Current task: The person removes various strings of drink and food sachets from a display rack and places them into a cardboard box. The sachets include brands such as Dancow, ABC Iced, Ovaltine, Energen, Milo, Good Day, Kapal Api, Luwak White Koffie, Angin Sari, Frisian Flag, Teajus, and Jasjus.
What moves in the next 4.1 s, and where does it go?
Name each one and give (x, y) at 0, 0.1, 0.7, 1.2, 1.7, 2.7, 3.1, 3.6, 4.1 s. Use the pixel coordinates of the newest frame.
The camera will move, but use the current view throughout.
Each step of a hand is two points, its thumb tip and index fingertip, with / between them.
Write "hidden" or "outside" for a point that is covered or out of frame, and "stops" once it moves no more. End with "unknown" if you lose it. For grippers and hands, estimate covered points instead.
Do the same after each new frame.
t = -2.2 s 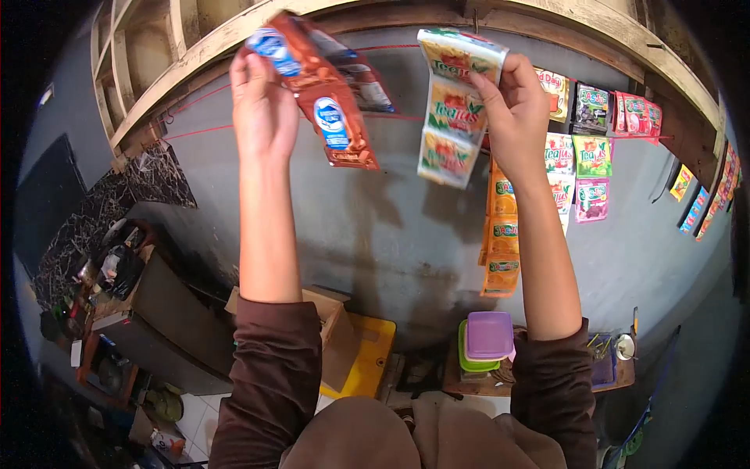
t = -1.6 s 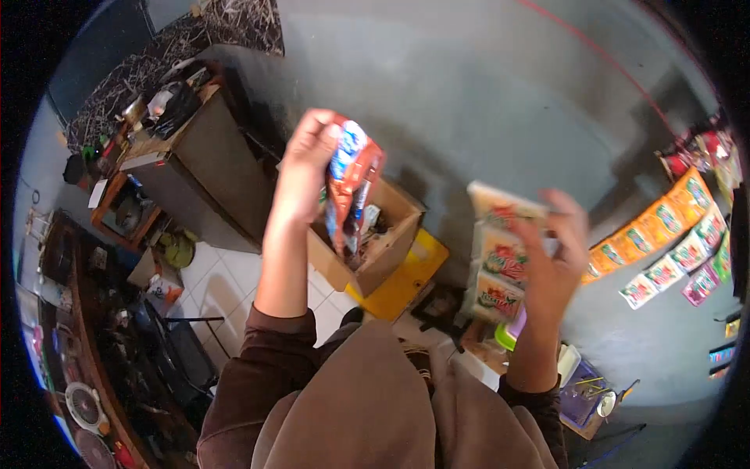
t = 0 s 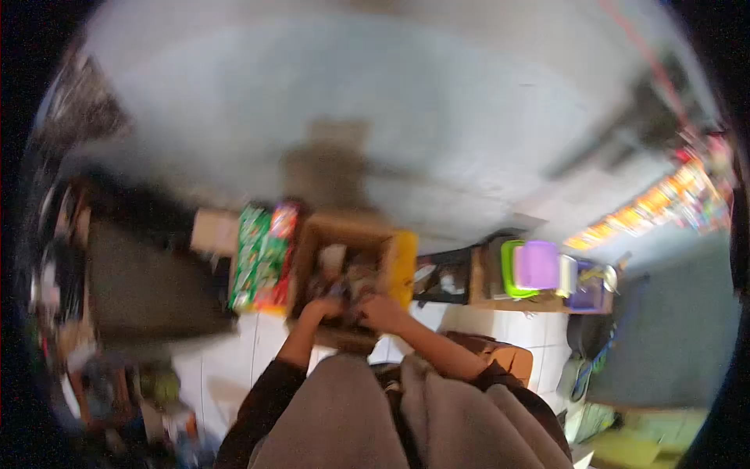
brown Frisian Flag sachet strip: (333, 288) hidden hidden hidden hidden hidden hidden (338, 323) hidden
orange Jasjus sachet strip: (639, 209) (639, 209) (639, 209) (658, 206) (666, 206) hidden (577, 411) (330, 241) (328, 287)
white Teajus sachet strip: (679, 203) (679, 203) (679, 203) (680, 206) (675, 212) hidden (639, 326) (380, 281) (357, 290)
left hand: (336, 315)/(336, 308) (355, 297)/(351, 292) (676, 201)/(682, 170) (676, 207)/(680, 187) (682, 199)/(686, 184) unknown
right hand: (365, 321)/(364, 312) (398, 301)/(396, 285) (685, 200)/(701, 205) (686, 209)/(702, 212) (688, 209)/(698, 207) unknown

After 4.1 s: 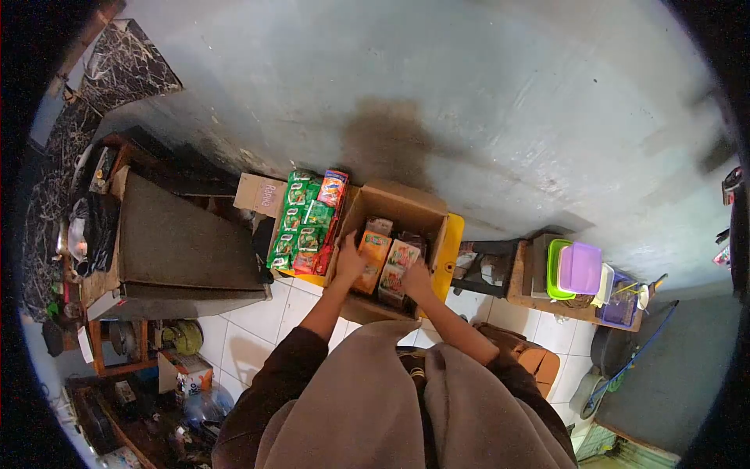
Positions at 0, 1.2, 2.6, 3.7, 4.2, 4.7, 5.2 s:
purple Jasjus sachets: (721, 235) (721, 235) hidden (401, 229) (413, 251) hidden hidden

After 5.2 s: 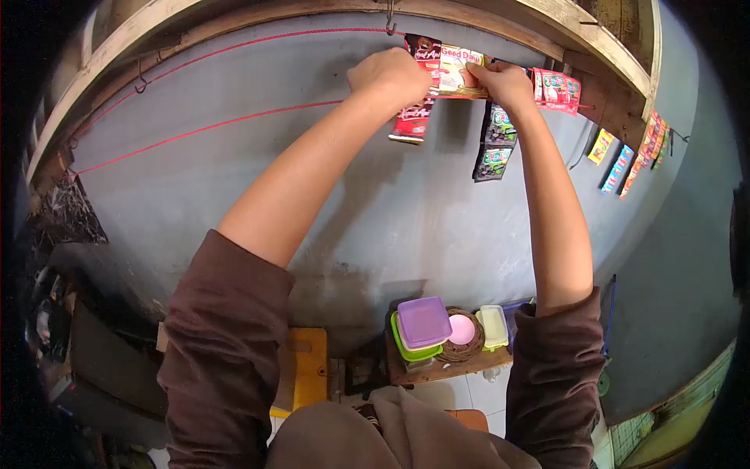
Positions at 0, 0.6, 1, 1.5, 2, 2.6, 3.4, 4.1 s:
red Kapal Api sachet strip: (416, 96) (443, 49) (437, 100) (173, 299) (210, 335) (237, 372) hidden hidden
cream Good Day sachets: (461, 72) (480, 29) (545, 71) (295, 321) (233, 337) (245, 359) hidden hidden
black Jasjus sachet strip: (498, 127) (498, 127) (498, 127) (498, 127) (498, 127) (498, 127) (503, 122) (498, 101)
pink Jasjus sachets: (553, 90) (553, 90) hidden hidden hidden hidden (548, 91) (555, 70)
left hand: (412, 81)/(403, 82) (438, 5)/outside (423, 25)/(426, 5) (160, 310)/(158, 305) (205, 336)/(201, 332) (238, 369)/(237, 361) (482, 69)/(478, 61) (508, 43)/(494, 39)
right hand: (467, 68)/(484, 73) (500, 21)/(500, 22) (575, 95)/(568, 96) (304, 298)/(305, 298) (237, 340)/(241, 340) (257, 372)/(249, 362) (550, 87)/(577, 73) (570, 55)/(569, 57)

